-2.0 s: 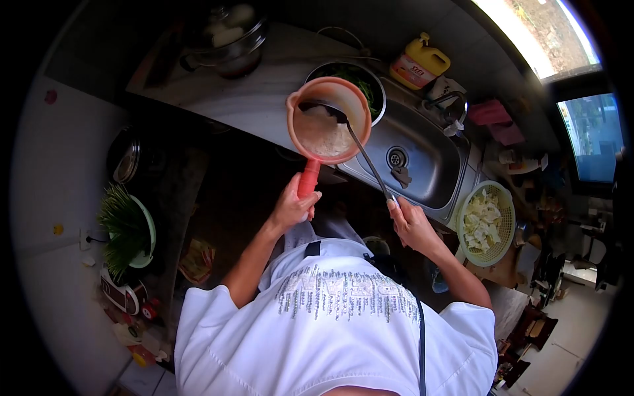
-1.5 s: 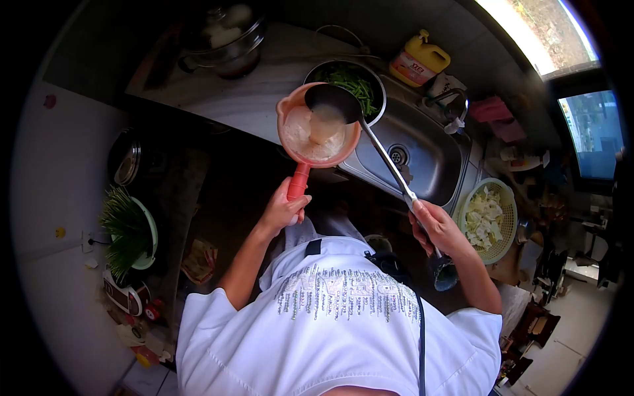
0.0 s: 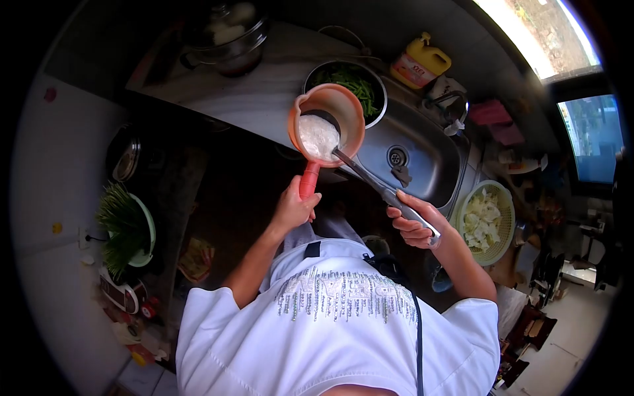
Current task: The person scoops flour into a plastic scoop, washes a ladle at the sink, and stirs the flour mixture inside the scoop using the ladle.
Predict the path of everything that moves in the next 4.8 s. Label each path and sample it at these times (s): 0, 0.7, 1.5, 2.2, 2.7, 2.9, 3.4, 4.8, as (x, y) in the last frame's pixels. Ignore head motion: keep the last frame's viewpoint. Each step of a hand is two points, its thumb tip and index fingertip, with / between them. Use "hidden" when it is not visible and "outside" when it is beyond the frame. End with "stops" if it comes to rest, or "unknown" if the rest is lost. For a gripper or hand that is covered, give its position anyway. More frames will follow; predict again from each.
orange plastic scoop: (325, 127) (343, 131) (355, 131) (351, 127) (353, 125) (355, 125) (374, 119) (428, 147)
long metal ladle: (363, 173) (397, 170) (386, 187) (384, 182) (387, 182) (390, 182) (403, 164) (419, 180)
left hand: (319, 194)/(310, 187) (333, 200)/(329, 190) (335, 196)/(326, 189) (330, 196)/(323, 187) (333, 196)/(329, 184) (336, 195)/(331, 184) (370, 186)/(361, 182) (426, 190)/(417, 182)
right hand: (402, 189)/(403, 213) (418, 223)/(423, 240) (413, 230)/(408, 254) (413, 236)/(412, 259) (418, 235)/(418, 257) (419, 234)/(419, 257) (412, 227)/(418, 240) (477, 132)/(461, 128)

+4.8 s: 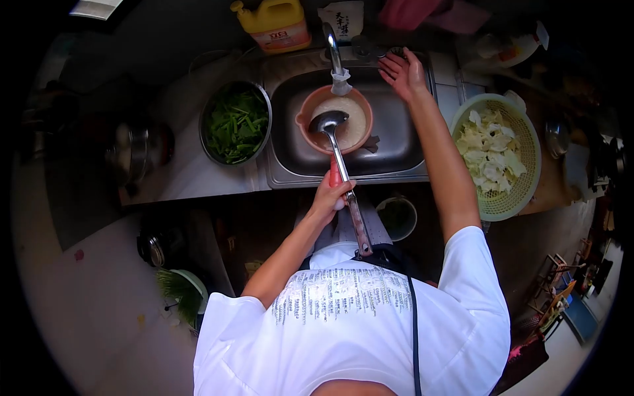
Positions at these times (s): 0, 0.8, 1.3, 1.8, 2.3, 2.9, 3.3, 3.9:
orange plastic scoop: (335, 122) (328, 105) (317, 125) (228, 206) (182, 256) (175, 261) (187, 253) (177, 257)
long metal ladle: (343, 170) (345, 155) (342, 168) (263, 218) (197, 282) (185, 259) (203, 281) (190, 267)
left hand: (354, 182)/(345, 172) (356, 160)/(347, 154) (359, 180)/(347, 172) (258, 263)/(255, 253) (214, 295)/(212, 287) (207, 297)/(205, 287) (216, 288)/(214, 281) (207, 292)/(205, 283)
right hand: (404, 48)/(385, 54) (391, 79)/(383, 56) (358, 216)/(365, 194) (293, 256)/(304, 251) (208, 284)/(221, 302) (204, 284)/(214, 275) (212, 284)/(222, 301) (210, 295)/(221, 291)

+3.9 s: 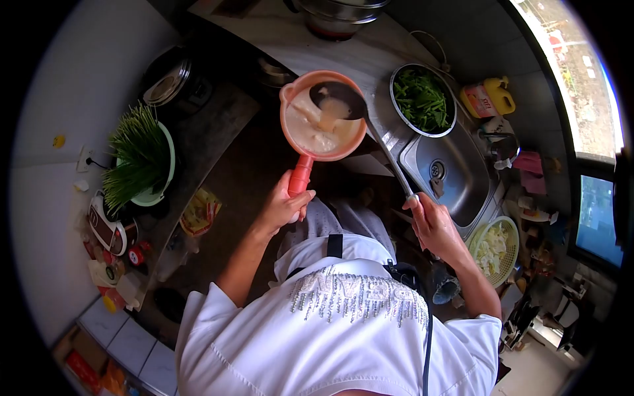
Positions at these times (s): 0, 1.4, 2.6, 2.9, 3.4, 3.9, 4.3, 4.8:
long metal ladle: (387, 154) (367, 177) (370, 177) (372, 175) (373, 173) (379, 168) (381, 164) (377, 172)
right hand: (411, 204)/(412, 209) (402, 224)/(397, 239) (407, 232)/(411, 240) (409, 229)/(411, 239) (413, 223)/(409, 236) (418, 222)/(411, 232) (421, 218)/(414, 234) (419, 220)/(414, 237)

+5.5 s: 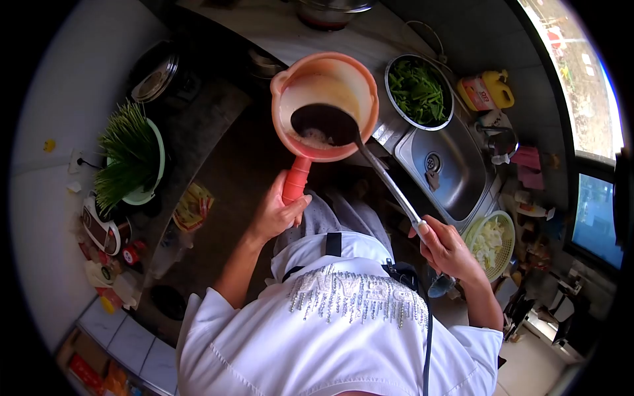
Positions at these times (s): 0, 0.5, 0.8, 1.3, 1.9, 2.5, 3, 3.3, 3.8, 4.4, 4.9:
orange plastic scoop: (325, 110) (325, 112) (324, 112) (323, 111) (327, 111) (327, 115) (323, 117) (326, 122) (325, 125) (322, 119) (323, 118)
long metal ladle: (381, 172) (377, 172) (380, 164) (374, 169) (383, 173) (380, 169) (388, 150) (371, 179) (393, 161) (370, 176) (397, 153)
right hand: (423, 223)/(417, 239) (421, 224)/(414, 239) (423, 221)/(415, 233) (417, 219)/(411, 238) (431, 221)/(423, 239) (419, 217)/(420, 227) (415, 196)/(420, 198) (406, 195)/(392, 223) (429, 195)/(410, 219) (395, 202)/(387, 219) (425, 200)/(410, 219)

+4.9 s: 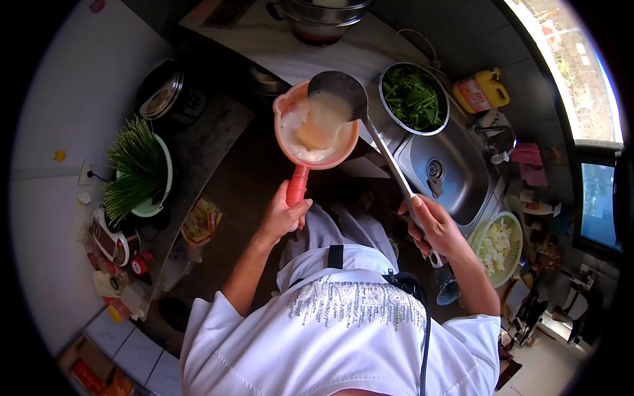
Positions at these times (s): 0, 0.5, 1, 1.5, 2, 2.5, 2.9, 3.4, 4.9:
orange plastic scoop: (316, 127) (319, 121) (319, 119) (321, 121) (315, 126) (311, 129) (320, 128) (343, 102) (352, 87)
long metal ladle: (385, 153) (385, 148) (383, 143) (364, 173) (384, 150) (366, 167) (372, 165) (366, 134) (367, 120)
left hand: (311, 200)/(304, 191) (310, 198)/(304, 183) (307, 199)/(301, 181) (306, 199)/(299, 183) (306, 200)/(300, 186) (312, 199)/(304, 190) (317, 193)/(309, 187) (341, 160)/(336, 152) (274, 154)/(278, 145)
right hand: (415, 197)/(403, 218) (407, 203)/(411, 200) (407, 195)/(411, 194) (403, 192)/(389, 218) (419, 193)/(405, 214) (385, 200)/(391, 200) (396, 187)/(385, 211) (379, 171)/(390, 169) (448, 143)/(450, 131)

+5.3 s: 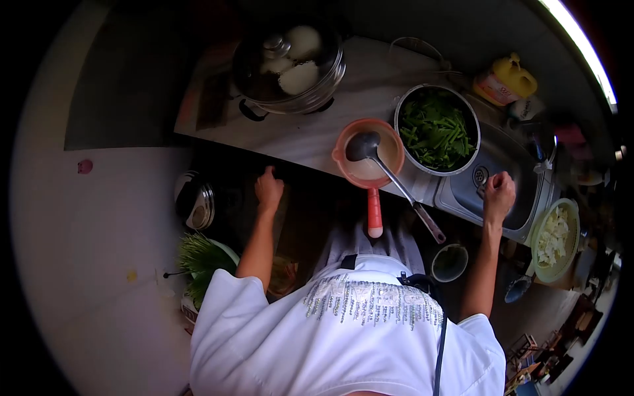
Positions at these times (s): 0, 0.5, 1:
left hand: (277, 180)/(273, 170) (322, 134)/(329, 108) (322, 123)/(329, 104)
right hand: (494, 176)/(497, 184) (472, 189)/(486, 167) (478, 203)/(487, 187)

